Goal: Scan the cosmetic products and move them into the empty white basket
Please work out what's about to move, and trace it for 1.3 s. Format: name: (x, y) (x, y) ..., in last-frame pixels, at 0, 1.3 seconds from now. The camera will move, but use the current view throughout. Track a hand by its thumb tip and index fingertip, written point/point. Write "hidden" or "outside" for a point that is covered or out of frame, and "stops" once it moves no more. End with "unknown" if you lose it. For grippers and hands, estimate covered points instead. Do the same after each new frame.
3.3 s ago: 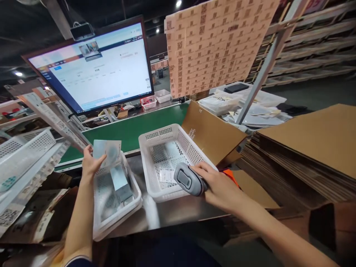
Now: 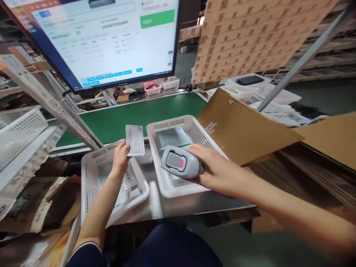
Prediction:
gray handheld barcode scanner: (181, 162) (233, 150)
flat white sachet: (135, 140) (120, 153)
left hand: (131, 143)/(133, 140) (123, 160)/(123, 160)
right hand: (188, 175)/(180, 165) (235, 156)/(225, 151)

